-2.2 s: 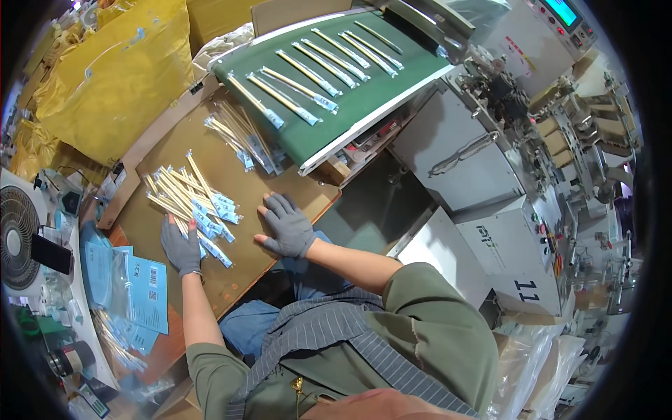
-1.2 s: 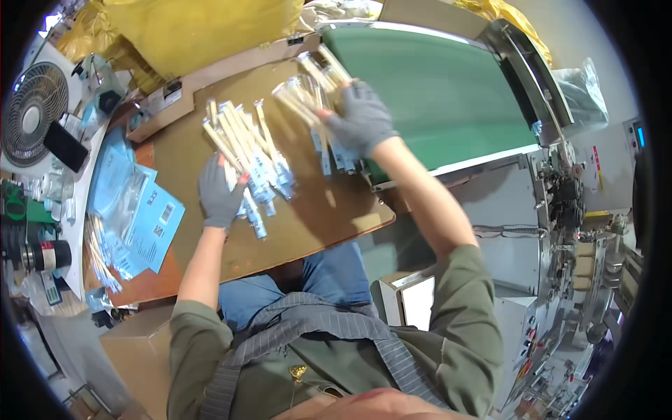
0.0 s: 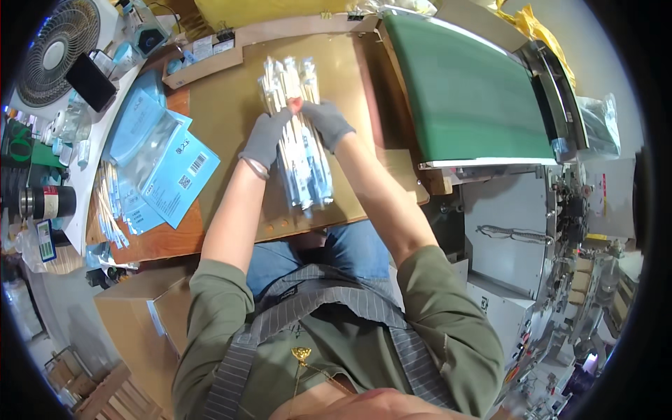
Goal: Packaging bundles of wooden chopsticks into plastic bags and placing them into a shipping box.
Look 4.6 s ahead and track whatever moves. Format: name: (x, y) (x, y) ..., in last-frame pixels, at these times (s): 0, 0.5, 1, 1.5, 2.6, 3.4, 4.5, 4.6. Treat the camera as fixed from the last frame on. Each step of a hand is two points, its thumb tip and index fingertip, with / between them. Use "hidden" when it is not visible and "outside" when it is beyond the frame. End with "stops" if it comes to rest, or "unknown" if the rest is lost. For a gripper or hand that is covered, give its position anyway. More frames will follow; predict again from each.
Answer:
bundle of wrapped chopsticks: (297, 136) (306, 129) (314, 263) (313, 270) (309, 272) (312, 265) (312, 272) (310, 274)
blue printed plastic bag: (170, 168) (170, 168) (170, 168) (167, 161) (219, 188) (215, 225) (269, 251) (269, 252)
left hand: (298, 102)/(296, 110) (312, 161)/(294, 103) (284, 240)/(290, 221) (185, 190)/(178, 197) (237, 192)/(229, 199) (271, 189)/(274, 180) (312, 302)/(293, 298) (312, 302)/(293, 299)
right hand: (295, 102)/(294, 104) (292, 159)/(299, 81) (292, 222)/(286, 224) (287, 219)/(294, 227) (277, 224)/(264, 223) (279, 219)/(264, 206) (323, 276)/(315, 271) (328, 278)/(322, 269)

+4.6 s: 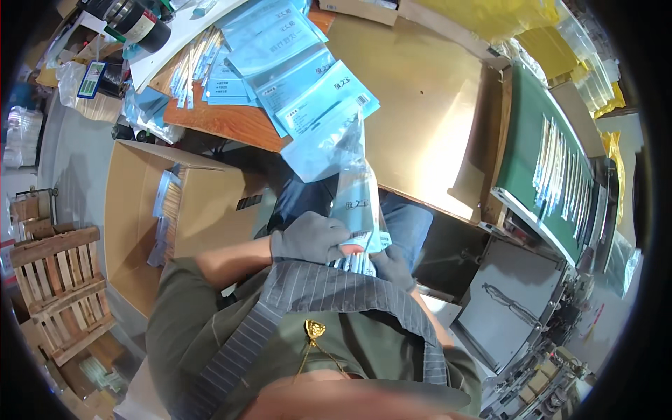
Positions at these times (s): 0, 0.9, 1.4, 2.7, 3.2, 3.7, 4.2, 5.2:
bundle of wrapped chopsticks: (357, 226) (406, 125) (375, 116) (184, 194) hidden hidden hidden hidden
blue printed plastic bag: (349, 178) (411, 119) (361, 102) (173, 190) hidden hidden hidden hidden
bundle of wrapped chopsticks: hidden hidden hidden hidden (461, 121) (426, 100) stops
left hand: (357, 247)/(338, 236) (373, 61)/(359, 65) (301, 98)/(333, 161) (151, 162)/(156, 160) (395, 130)/(393, 116) (412, 106)/(404, 80) (408, 101)/(401, 78) (404, 93)/(397, 73)
right hand: (373, 237)/(369, 228) (488, 81)/(480, 92) (438, 81)/(429, 87) (397, 178)/(394, 156) (469, 115)/(489, 124) (434, 149)/(443, 142) (395, 162)/(399, 154) (383, 167)/(395, 161)

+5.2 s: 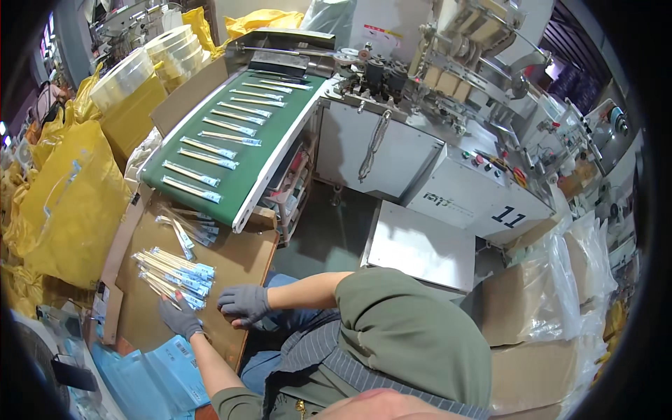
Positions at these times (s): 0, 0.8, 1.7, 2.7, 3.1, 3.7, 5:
left hand: (176, 293)/(161, 294) (178, 293)/(162, 294) (178, 293)/(162, 294) (178, 294)/(163, 295) (181, 291)/(167, 294) (185, 290)/(167, 293) (152, 263)/(168, 267)

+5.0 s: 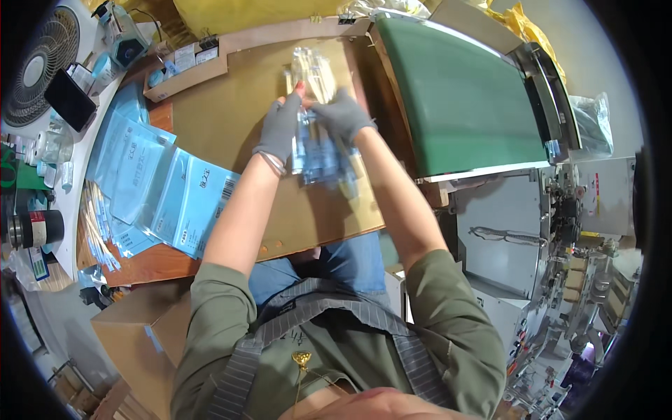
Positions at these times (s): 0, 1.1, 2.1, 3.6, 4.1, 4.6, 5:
bundle of wrapped chopsticks: (317, 121) (315, 162) (322, 295) (309, 286) (309, 283) (277, 191) (235, 273)
blue printed plastic bag: (191, 202) (191, 202) (199, 212) (230, 247) (259, 275) (274, 189) (227, 272)
left hand: (300, 88)/(303, 103) (325, 200)/(302, 134) (227, 238)/(220, 220) (281, 277)/(278, 256) (296, 311)/(290, 277) (200, 263)/(196, 247) (237, 294)/(261, 274)
right hand: (306, 103)/(328, 105) (304, 215)/(331, 108) (309, 249)/(306, 254) (282, 229)/(263, 234) (331, 261)/(343, 243) (353, 176)/(342, 174) (254, 351)/(244, 357)

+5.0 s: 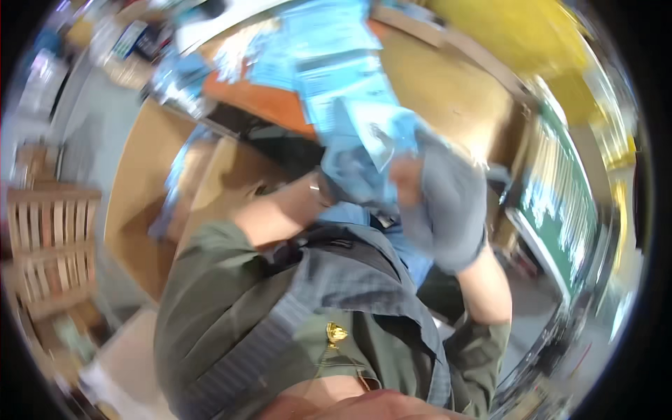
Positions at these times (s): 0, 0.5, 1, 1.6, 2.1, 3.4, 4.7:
bundle of wrapped chopsticks: (362, 157) (158, 151) (209, 167) hidden hidden hidden hidden
blue printed plastic bag: (368, 147) (150, 171) (205, 163) hidden hidden hidden hidden
bundle of wrapped chopsticks: hidden (455, 148) (455, 148) (486, 146) (450, 118) stops
left hand: (371, 163)/(400, 168) (131, 190)/(144, 173) (154, 209)/(155, 210) (444, 144)/(443, 122) (446, 117)/(440, 93) (442, 108)/(433, 83) (441, 113)/(433, 89)
right hand: (417, 183)/(413, 177) (365, 208)/(346, 189) (390, 187)/(386, 166) (487, 144)/(506, 153) (472, 159)/(475, 150) (451, 191)/(467, 191) (449, 197)/(467, 195)

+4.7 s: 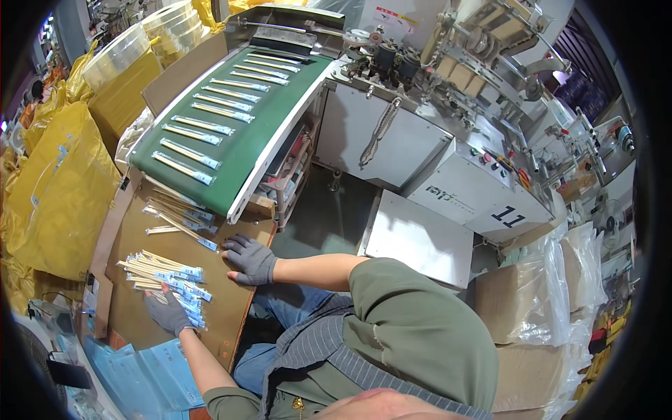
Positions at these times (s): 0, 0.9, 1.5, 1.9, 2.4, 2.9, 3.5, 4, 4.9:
bundle of wrapped chopsticks: (168, 279) (168, 279) (168, 279) (168, 279) (168, 279) (165, 278) (146, 286) (160, 296) (265, 354)
left hand: (162, 285)/(145, 290) (160, 285)/(142, 289) (160, 287)/(143, 292) (160, 291)/(142, 293) (165, 293)/(144, 295) (159, 283)/(145, 289) (138, 282)/(131, 278) (181, 307)/(158, 288) (189, 383)/(194, 391)
right hand: (233, 275)/(226, 254) (228, 276)/(222, 255) (229, 277)/(222, 256) (225, 276)/(215, 254) (247, 90)/(265, 78) (154, 232)/(158, 203) (136, 285)/(134, 275) (146, 319)/(128, 283) (203, 346)/(211, 351)

